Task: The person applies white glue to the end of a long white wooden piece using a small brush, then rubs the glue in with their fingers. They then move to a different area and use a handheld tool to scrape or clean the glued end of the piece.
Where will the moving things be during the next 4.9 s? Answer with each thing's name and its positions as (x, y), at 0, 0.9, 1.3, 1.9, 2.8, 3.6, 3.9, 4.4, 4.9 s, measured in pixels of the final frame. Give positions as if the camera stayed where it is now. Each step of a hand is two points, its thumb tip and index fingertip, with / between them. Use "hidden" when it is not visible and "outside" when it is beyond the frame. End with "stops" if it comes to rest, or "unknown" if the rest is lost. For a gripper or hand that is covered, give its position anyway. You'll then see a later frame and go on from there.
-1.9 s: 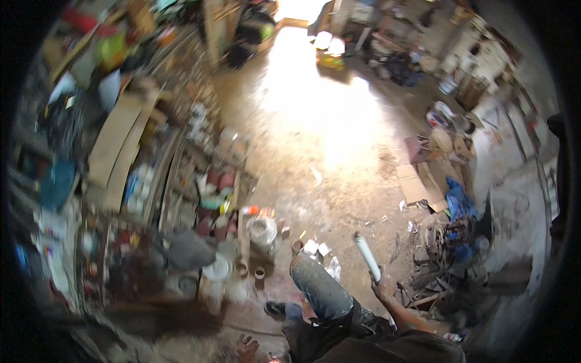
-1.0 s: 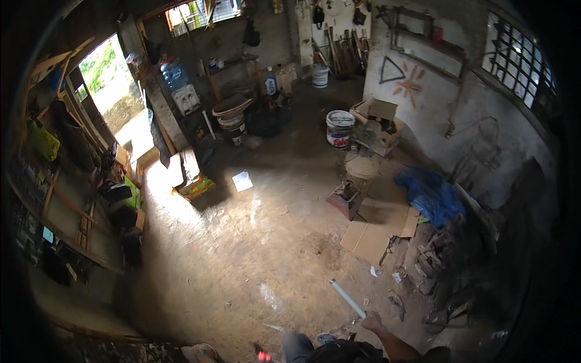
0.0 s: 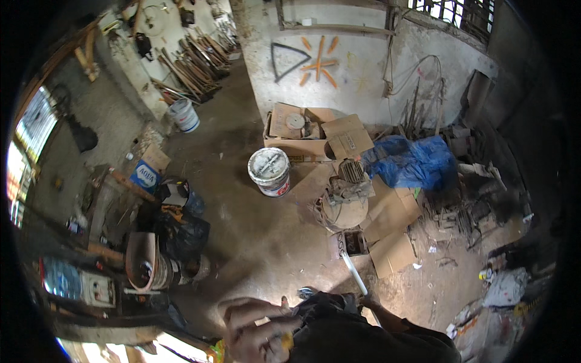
long white wooden piece with metal-banded end: (356, 275) (254, 274) (239, 251) (228, 225) (269, 193) (276, 156) (285, 168) (294, 170) (295, 170)
small dark brown block: hidden hidden hidden hidden hidden (293, 145) (301, 156) (314, 157) (317, 156)
left hand: (298, 331)/(291, 313) (255, 98)/(258, 83) (314, 168)/(315, 163) (318, 209)/(320, 208) (278, 130)/(281, 130) (286, 146)/(289, 150) (302, 157)/(306, 160) (314, 161)/(316, 162) (317, 160)/(319, 162)
right hand: (359, 300)/(361, 297) (245, 273)/(245, 273) (235, 246)/(240, 247) (229, 217)/(230, 222) (268, 188)/(269, 193) (272, 150)/(273, 156) (284, 165)/(286, 169) (295, 167)/(293, 171) (297, 168)/(294, 171)

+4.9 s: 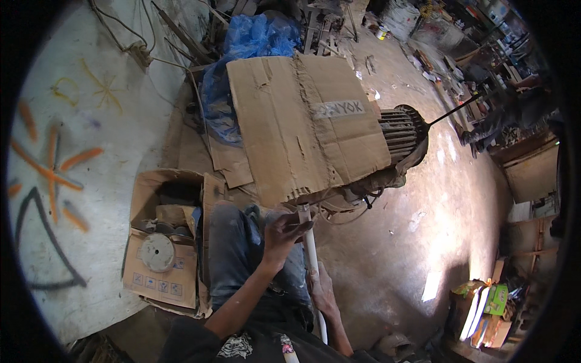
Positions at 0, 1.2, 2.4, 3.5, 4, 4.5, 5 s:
long white wooden piece with metal-banded end: (314, 270) (319, 282) (313, 271) (317, 289) (314, 266) stops
small dark brown block: (290, 223) (297, 242) (289, 226) (295, 255) (294, 228) stops
left hand: (309, 224)/(305, 218) (315, 253)/(310, 240) (305, 220)/(301, 216) (316, 266)/(317, 253) (310, 231)/(307, 223) (306, 225)/(303, 220) (305, 223)/(302, 221)
right hand: (314, 269)/(311, 272) (313, 286)/(314, 279) (312, 253)/(307, 255) (326, 276)/(306, 283) (311, 257)/(312, 247) (311, 255)/(312, 245) (309, 252)/(312, 244)

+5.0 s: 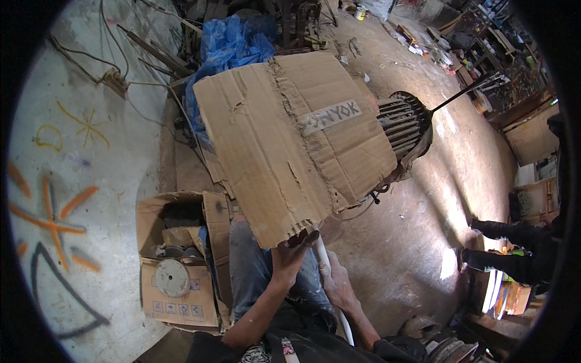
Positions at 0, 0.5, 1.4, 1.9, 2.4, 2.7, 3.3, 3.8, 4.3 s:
long white wooden piece with metal-banded end: (328, 280) (326, 279) (340, 304) (327, 280) (328, 281) (326, 279) (327, 279) (361, 302) (349, 290)
small dark brown block: (298, 240) (298, 239) (314, 287) (301, 244) (300, 242) (297, 242) (296, 239) (332, 271) (322, 258)
left hand: (312, 234)/(309, 232) (314, 235)/(310, 232) (334, 306)/(338, 277) (317, 241)/(312, 232) (315, 235)/(310, 231) (311, 234)/(308, 230) (315, 232)/(308, 224) (359, 278)/(347, 270) (339, 263)/(334, 247)
right hand: (321, 262)/(323, 252) (321, 262)/(322, 253) (348, 306)/(330, 291) (324, 263)/(318, 259) (321, 258)/(320, 246) (322, 257)/(320, 247) (321, 260)/(321, 249) (380, 292)/(344, 309) (349, 279)/(336, 281)

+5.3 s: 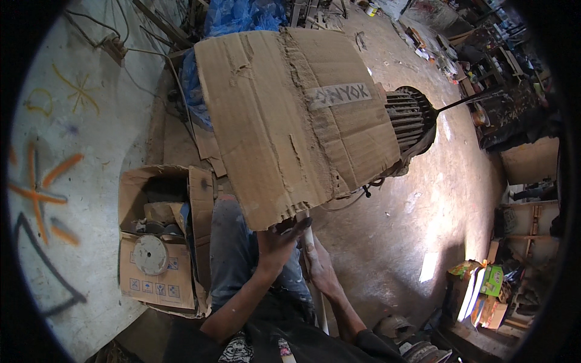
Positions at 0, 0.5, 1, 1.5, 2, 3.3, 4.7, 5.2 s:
long white wooden piece with metal-banded end: (314, 267) (312, 268) (313, 267) (314, 266) (325, 293) (317, 266) (311, 266) (313, 265)
small dark brown block: (286, 225) (284, 225) (287, 227) (287, 227) (300, 271) (283, 222) (286, 227) (285, 229)
left hand: (304, 220)/(300, 215) (302, 217)/(297, 211) (307, 225)/(301, 217) (307, 225)/(301, 217) (317, 282)/(311, 267) (304, 225)/(300, 216) stops
right hand: (311, 241)/(303, 242) (308, 239)/(300, 244) (311, 245)/(302, 246) (312, 244)/(302, 247) (323, 288)/(313, 279) (310, 241)/(305, 245) (306, 243)/(300, 245) (308, 238)/(298, 239)

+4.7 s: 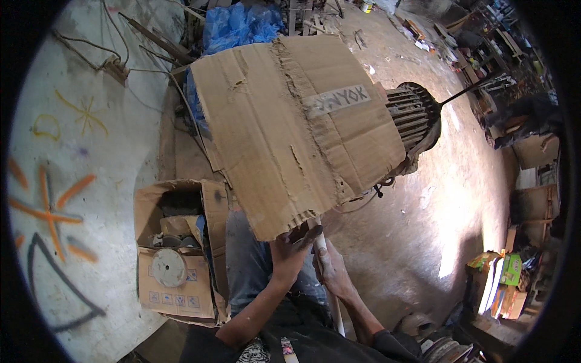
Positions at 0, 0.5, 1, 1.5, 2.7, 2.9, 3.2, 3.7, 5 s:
long white wooden piece with metal-banded end: (327, 270) (328, 269) (326, 269) (341, 295) (332, 270) (331, 269) (331, 270) (327, 269) (331, 274)
small dark brown block: (299, 233) (298, 235) (308, 254) (321, 278) (298, 231) (297, 230) (297, 229) hidden (303, 239)
left hand: (316, 230)/(312, 221) (316, 226)/(311, 220) (313, 225)/(309, 219) (347, 293)/(334, 272) (318, 230)/(314, 226) (315, 224)/(312, 223) (313, 225)/(309, 223) (311, 221)/(307, 217) (323, 236)/(317, 229)
right hand: (320, 248)/(315, 249) (322, 242)/(313, 244) (320, 242)/(314, 242) (338, 295)/(331, 278) (325, 244)/(319, 249) (322, 240)/(317, 243) (324, 241)/(316, 247) (320, 235)/(313, 242) (329, 251)/(317, 252)

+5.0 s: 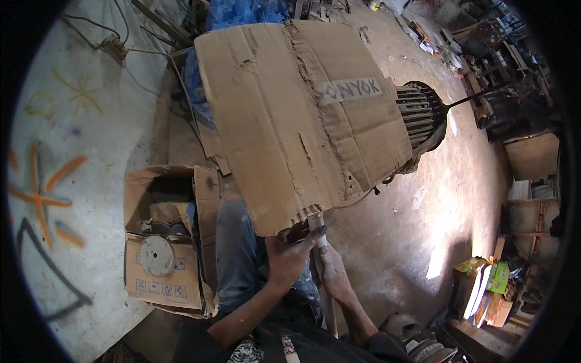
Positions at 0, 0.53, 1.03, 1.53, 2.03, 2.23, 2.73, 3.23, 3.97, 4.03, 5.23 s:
long white wooden piece with metal-banded end: (324, 270) (327, 274) (324, 272) (330, 277) (335, 293) (333, 295) (327, 283) (319, 268) (319, 266) (320, 266) (328, 268)
small dark brown block: (298, 232) (294, 234) (295, 233) (309, 256) (297, 287) (298, 290) (299, 257) (292, 234) hidden hidden (296, 225)
left hand: (319, 231)/(313, 223) (315, 224)/(309, 217) (315, 223)/(310, 215) (330, 261)/(323, 247) (302, 284)/(318, 261) (301, 289)/(316, 261) (322, 266)/(311, 246) (312, 227)/(306, 218) (310, 218)/(305, 215) stops
right hand: (324, 246)/(311, 247) (322, 241)/(313, 241) (322, 241)/(311, 241) (333, 269)/(321, 272) (319, 304)/(346, 273) (316, 307)/(344, 274) (323, 275)/(315, 268) (317, 243)/(308, 243) (316, 234)/(308, 237) (317, 238)/(309, 239) (322, 238)/(317, 239)

